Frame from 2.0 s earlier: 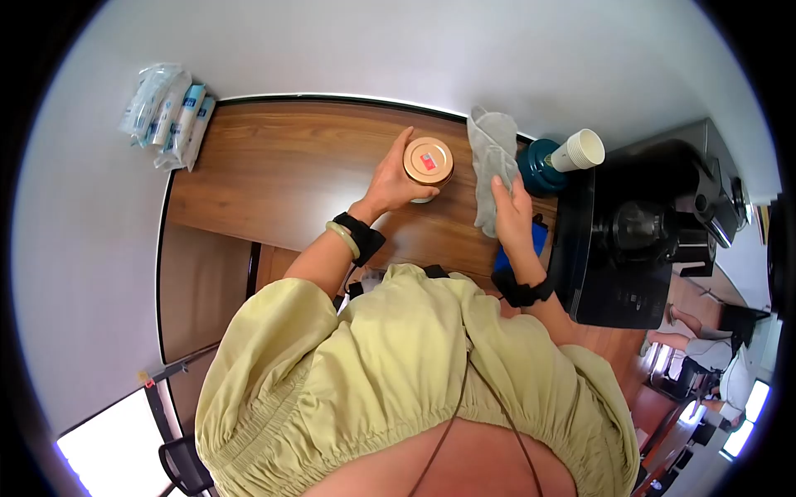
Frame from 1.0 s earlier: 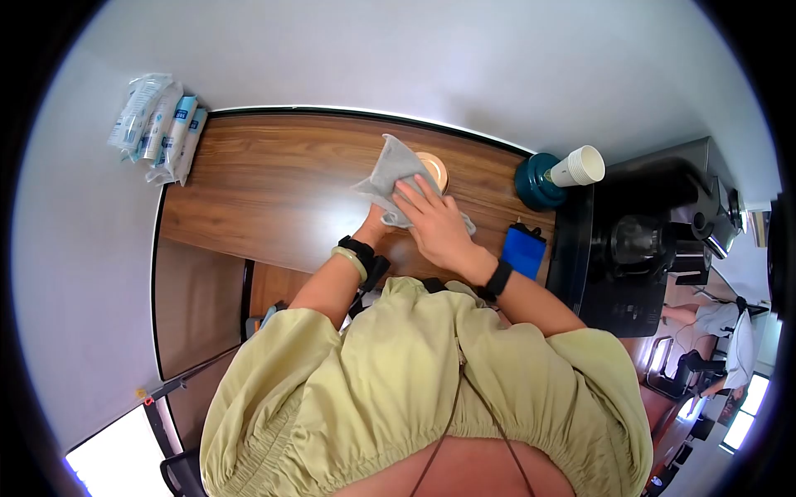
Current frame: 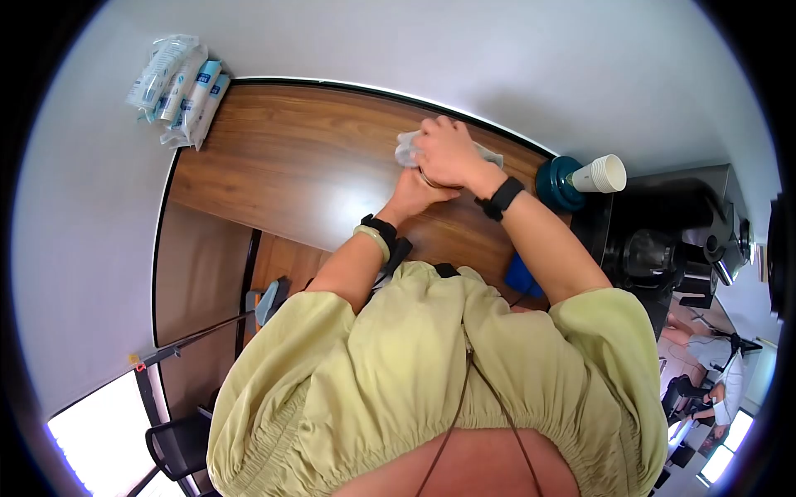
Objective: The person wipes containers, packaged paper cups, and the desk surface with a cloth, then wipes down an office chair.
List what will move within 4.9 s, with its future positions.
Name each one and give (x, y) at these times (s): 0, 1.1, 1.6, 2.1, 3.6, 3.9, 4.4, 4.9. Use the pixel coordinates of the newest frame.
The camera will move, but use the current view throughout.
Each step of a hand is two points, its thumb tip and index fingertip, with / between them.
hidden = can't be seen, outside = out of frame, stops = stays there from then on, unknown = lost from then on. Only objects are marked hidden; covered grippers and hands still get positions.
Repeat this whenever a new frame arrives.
gray cloth: (420, 148) (462, 200) (472, 205) (462, 197) (551, 254) (567, 248) (541, 226) (526, 226)
green tin with copper lid: (430, 170) (447, 167) (449, 183) (439, 187) (502, 133) stops
stack of white paper cups: (599, 175) (599, 175) (599, 175) (599, 175) (607, 176) (599, 172) (560, 183) (491, 131)
left hand: (452, 199)/(444, 152) (461, 193)/(436, 139) (447, 203)/(470, 143) (443, 221)/(457, 157) (603, 203)/(607, 166) (596, 197)/(596, 163) (559, 218)/(564, 176) (504, 159)/(496, 129)
right hand: (417, 158)/(419, 149) (477, 182)/(467, 179) (473, 173)/(459, 175) (460, 168)/(446, 172) (568, 251)/(558, 246) (586, 250)/(577, 243) (569, 209)/(555, 196) (550, 215)/(536, 210)

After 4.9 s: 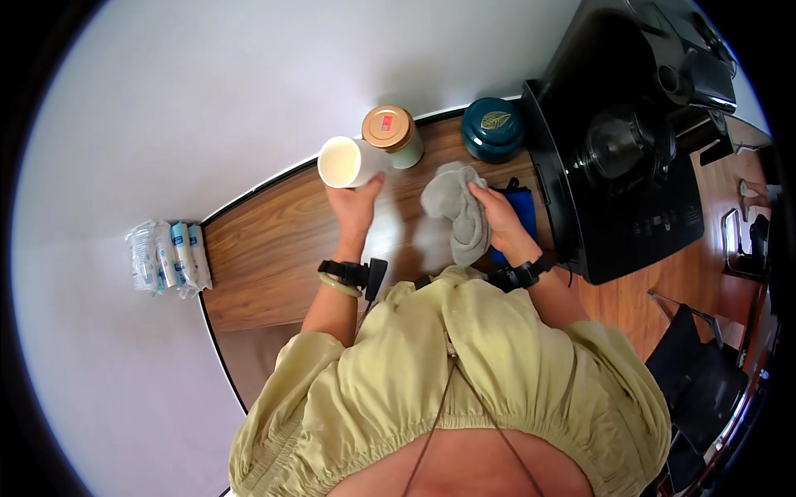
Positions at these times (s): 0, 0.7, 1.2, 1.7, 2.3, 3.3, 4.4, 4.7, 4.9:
gray cloth: (456, 209) (487, 126) (462, 157) (409, 160) (401, 211) (384, 214) (406, 225) (434, 178) (437, 187)
teal ceramic jar: (493, 134) (493, 134) (493, 134) (415, 224) (411, 222) (410, 218) (411, 215) (422, 208) (418, 215)
teal lid with gold leaf: (494, 122) hidden hidden (415, 218) (413, 216) (412, 211) (411, 210) (416, 200) (411, 206)
left hand: (381, 175)/(357, 154) (362, 158)/(335, 148) (358, 187)/(324, 184) (392, 255)/(353, 219) (400, 264)/(360, 230) (401, 263)/(361, 230) (403, 262)/(360, 227) (407, 259)/(395, 202) (408, 254)/(402, 201)
right hand: (471, 183)/(459, 185) (499, 100)/(504, 99) (462, 132)/(468, 140) (407, 139)/(401, 142) (387, 207)/(390, 195) (380, 222)/(381, 198) (441, 231)/(423, 222) (429, 226)/(421, 178) (416, 257)/(401, 194)

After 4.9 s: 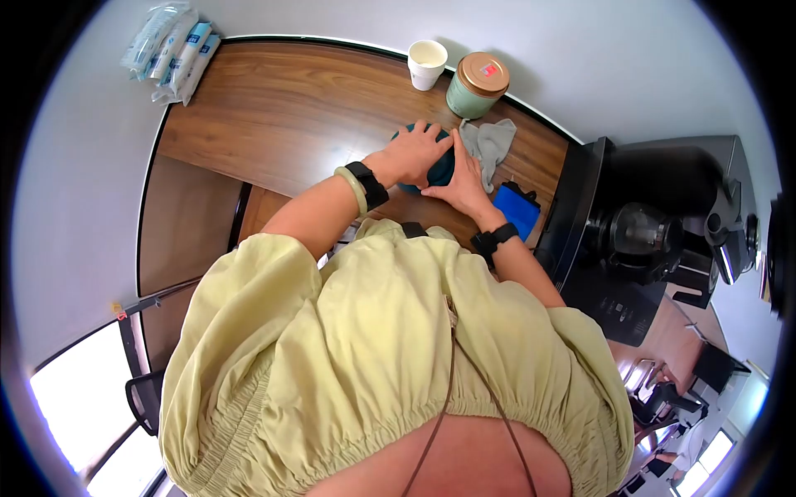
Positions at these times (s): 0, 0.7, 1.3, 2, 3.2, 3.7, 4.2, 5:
teal ceramic jar: (430, 163) (430, 161) (428, 160) (419, 162) (407, 151) (404, 149) (413, 149) (414, 153)
teal lid with gold leaf: (428, 152) (431, 151) (429, 152) (420, 154) (424, 149) (322, 111) (422, 141) (426, 140)
left hand: (421, 185)/(452, 138) (424, 179)/(448, 134) (434, 172)/(440, 125) (403, 169)/(453, 141) (443, 189)/(442, 131) (300, 92)/(328, 88) (435, 167)/(441, 127) (440, 163)/(444, 129)
right hand: (426, 193)/(456, 132) (428, 191)/(453, 131) (414, 188)/(448, 131) (410, 189)/(451, 135) (405, 186)/(446, 133) stops

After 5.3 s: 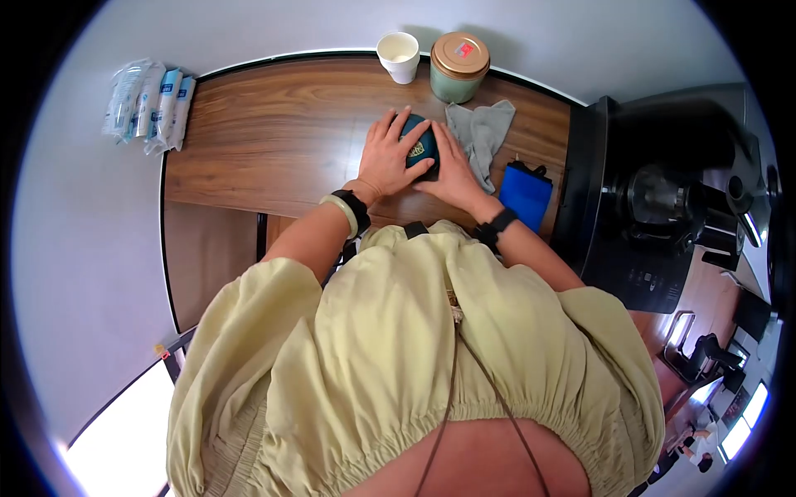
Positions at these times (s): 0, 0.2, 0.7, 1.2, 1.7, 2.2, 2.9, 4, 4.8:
gray cloth: (480, 133) (480, 133) (445, 125) (446, 180) (441, 172) (397, 200) (547, 125) (568, 231) (529, 237)
teal ceramic jar: (415, 152) (411, 151) (408, 149) (415, 153) (411, 144) (414, 143) (426, 137) (489, 138) (558, 116)
teal lid with gold leaf: (414, 145) (407, 146) (406, 145) (415, 146) (409, 137) (413, 137) (428, 131) (495, 133) (566, 111)
left hand: (428, 162)/(426, 121) (414, 165)/(392, 118) (414, 180)/(388, 118) (415, 176)/(382, 119) (407, 175)/(394, 117) (407, 171)/(400, 124) (425, 168)/(431, 110) (487, 172)/(507, 113) (562, 146)/(579, 105)
right hand: (417, 180)/(434, 124) (470, 168)/(470, 127) (446, 136)/(439, 126) (437, 182)/(454, 156) (433, 175)/(447, 153) (405, 189)/(397, 182) (529, 134)/(547, 114) (590, 204)/(602, 201) (549, 229)/(546, 213)

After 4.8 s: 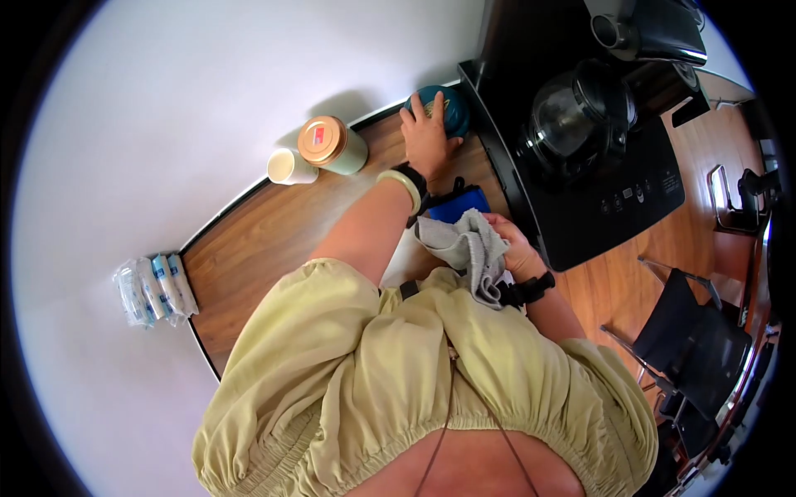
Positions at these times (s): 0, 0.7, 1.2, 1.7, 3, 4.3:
gray cloth: (470, 248) (451, 249) (422, 193) (367, 202) (260, 282) (245, 260)
small plastic pack of paper cups: (132, 294) (132, 294) (132, 294) (132, 294) (132, 294) (157, 330)
left hand: (457, 141)/(440, 95) (386, 246)/(387, 236) (356, 265)/(355, 257) (333, 292)/(330, 281) (178, 316)/(161, 313) (194, 323)/(173, 313)
right hand: (482, 230)/(470, 217) (464, 233)/(452, 230) (445, 189)/(431, 162) (386, 248)/(368, 213) (277, 295)/(262, 279) (254, 272)/(253, 263)

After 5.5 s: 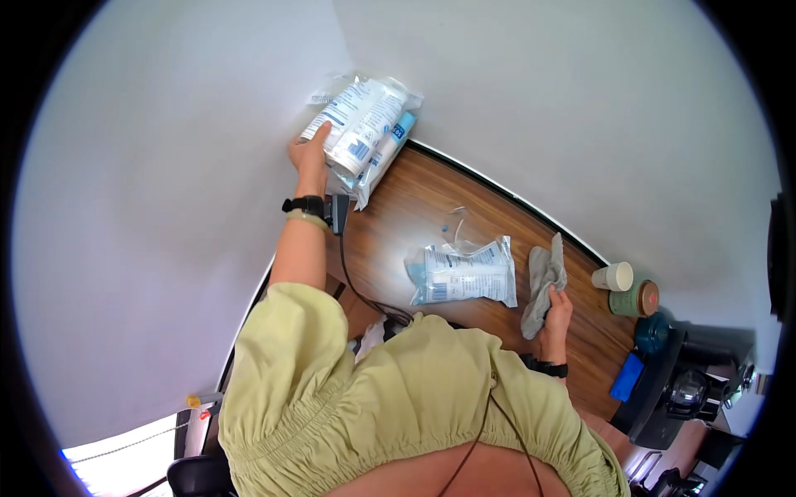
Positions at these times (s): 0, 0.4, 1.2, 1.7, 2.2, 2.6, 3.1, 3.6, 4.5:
gray cloth: (544, 283) (529, 207) (551, 159) (451, 181) (467, 192) (518, 194) (571, 233) (606, 209) (478, 303)
large plastic pack of paper cups: (361, 124) (408, 149) (455, 151) (372, 163) (364, 183) (422, 195) (454, 195) (468, 205) (478, 226)
left hand: (331, 125)/(317, 126) (376, 159)/(340, 145) (387, 177)/(402, 151) (402, 217)/(445, 192) (403, 215)/(441, 186) (392, 194)/(431, 162) (391, 204)/(398, 177) (418, 212)/(398, 178) (452, 214)/(437, 210)
right hand: (551, 286)/(545, 282) (528, 246)/(531, 218) (540, 180)/(558, 145) (454, 240)/(450, 200) (464, 268)/(463, 239) (512, 241)/(511, 203) (586, 228)/(581, 208) (612, 223)/(616, 198) (496, 320)/(486, 302)

